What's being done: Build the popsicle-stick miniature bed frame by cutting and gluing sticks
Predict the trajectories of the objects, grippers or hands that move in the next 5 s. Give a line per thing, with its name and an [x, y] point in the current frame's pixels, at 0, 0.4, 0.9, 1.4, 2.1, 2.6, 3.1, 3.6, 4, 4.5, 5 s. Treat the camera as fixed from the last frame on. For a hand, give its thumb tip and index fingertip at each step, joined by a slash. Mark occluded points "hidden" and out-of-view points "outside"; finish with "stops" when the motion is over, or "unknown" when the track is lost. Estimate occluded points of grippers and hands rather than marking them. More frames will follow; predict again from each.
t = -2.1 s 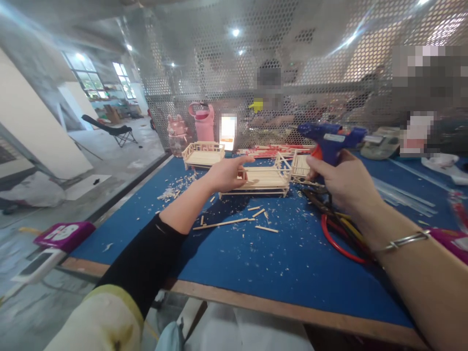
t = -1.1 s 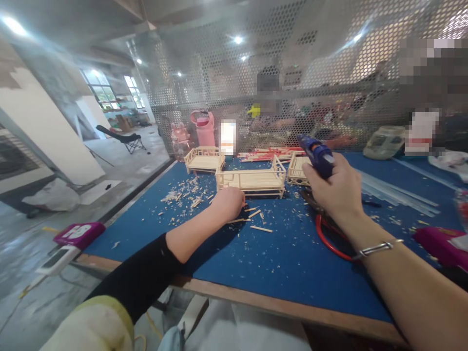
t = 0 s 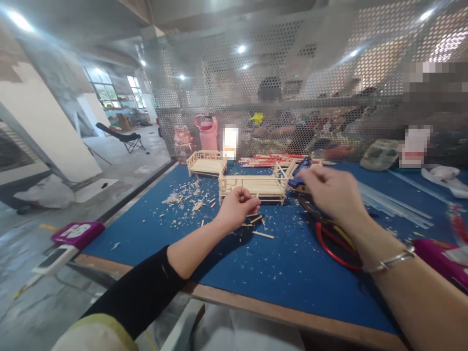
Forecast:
blue hot glue gun: [301, 174] [302, 178] [307, 161] [306, 170] [306, 170] [306, 170] [306, 170] [306, 170] [306, 170] [306, 170] [297, 169]
left hand: [260, 200]/[248, 197] [257, 201]/[247, 199] [260, 206]/[250, 203] [254, 201]/[244, 203] [219, 177]/[216, 174] [218, 177]/[216, 176] [215, 179]/[221, 178] [238, 175]/[248, 162] [241, 187]/[243, 190] [237, 181]/[239, 183] [206, 181]/[213, 178]
right hand: [294, 175]/[295, 182] [303, 192]/[313, 184] [314, 167]/[319, 168] [249, 200]/[247, 200] [249, 189]/[248, 193] [250, 190]/[248, 194] [249, 191]/[249, 194] [250, 190]/[248, 194] [248, 190]/[248, 193] [257, 186]/[253, 183] [301, 170]/[302, 172]

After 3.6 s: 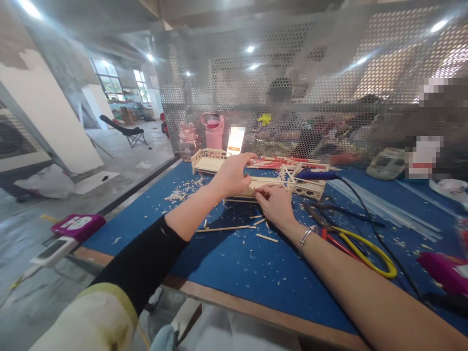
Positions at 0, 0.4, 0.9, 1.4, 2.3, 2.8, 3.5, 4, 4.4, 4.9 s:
blue hot glue gun: [316, 175] [316, 175] [316, 175] [304, 174] [333, 158] [342, 160] [286, 188] [281, 190] stops
left hand: [245, 176]/[255, 163] [246, 189]/[248, 192] [244, 182]/[246, 184] [211, 180]/[218, 178] [221, 186]/[224, 194] [220, 186]/[224, 194] [217, 190]/[223, 194] [219, 192]/[223, 196] stops
right hand: [255, 192]/[253, 196] [253, 192]/[252, 195] [264, 188]/[259, 185] [308, 174]/[309, 177] [315, 169]/[319, 167] [328, 175]/[333, 174] [288, 196]/[288, 210] [283, 197]/[284, 210] stops

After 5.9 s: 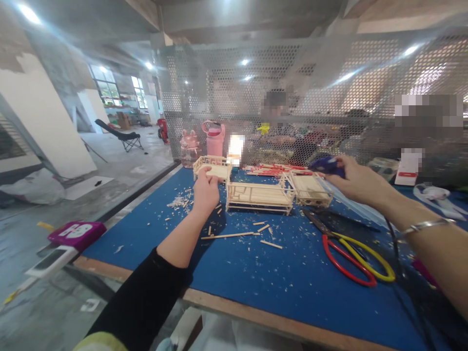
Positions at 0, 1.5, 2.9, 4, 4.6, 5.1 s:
blue hot glue gun: [328, 167] [318, 188] stops
left hand: [216, 178]/[215, 172] [240, 203]/[227, 180] [239, 202]/[226, 183] [239, 202]/[225, 183] [238, 202]/[224, 183] [224, 191]/[222, 180]
right hand: [324, 176]/[328, 169] [264, 195]/[260, 198] [262, 196]/[259, 201] [262, 198]/[258, 202] [261, 197]/[256, 200] [258, 197]/[253, 199]

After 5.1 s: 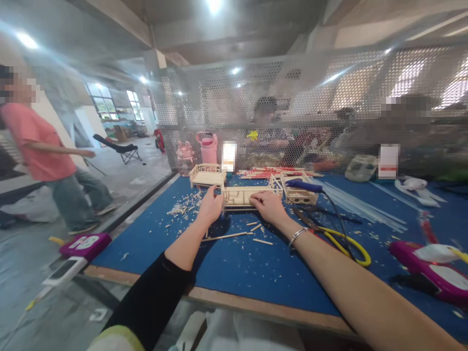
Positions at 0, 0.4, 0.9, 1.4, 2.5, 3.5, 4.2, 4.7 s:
left hand: [220, 196]/[218, 186] [204, 184]/[207, 181] [217, 191]/[221, 191] [222, 193]/[224, 194] [218, 192]/[221, 191] [219, 192]/[220, 190] [218, 191]/[214, 185] [218, 192]/[215, 185]
right hand: [251, 199]/[247, 202] [250, 199]/[246, 202] [252, 200]/[248, 203] [252, 200]/[249, 203] [262, 200]/[252, 196] stops

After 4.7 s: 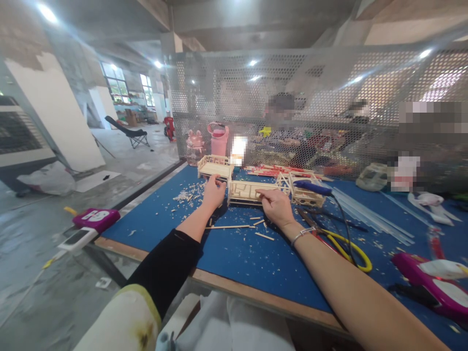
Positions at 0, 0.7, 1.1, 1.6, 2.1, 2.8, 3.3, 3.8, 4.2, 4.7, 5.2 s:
short wooden stick: hidden hidden hidden [220, 205] [220, 205] [220, 205] [224, 207] [236, 218] [252, 214] [262, 199] [260, 194]
left hand: [223, 183]/[221, 177] [223, 184]/[220, 176] [224, 184]/[221, 177] [214, 173]/[217, 169] [228, 176]/[229, 169] [206, 164]/[205, 159] [223, 210]/[218, 208] [233, 218]/[228, 220] [248, 215]/[244, 219] [259, 206]/[253, 209] [254, 182]/[266, 174]
right hand: [265, 199]/[253, 194] [264, 198]/[255, 194] [268, 198]/[264, 198] [263, 217]/[261, 221] [263, 211]/[261, 216] [259, 215]/[261, 220] [258, 215]/[259, 220] [252, 212]/[247, 209] [255, 213]/[252, 216] [263, 204]/[262, 209] [269, 183]/[264, 187]

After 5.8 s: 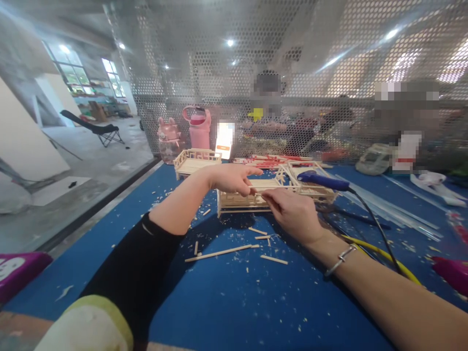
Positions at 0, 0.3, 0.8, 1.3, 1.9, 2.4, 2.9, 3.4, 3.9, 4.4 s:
left hand: [244, 194]/[266, 174] [244, 192]/[265, 175] [250, 199]/[263, 174] [250, 196]/[262, 177] [252, 196]/[262, 177] [253, 196]/[263, 177] stops

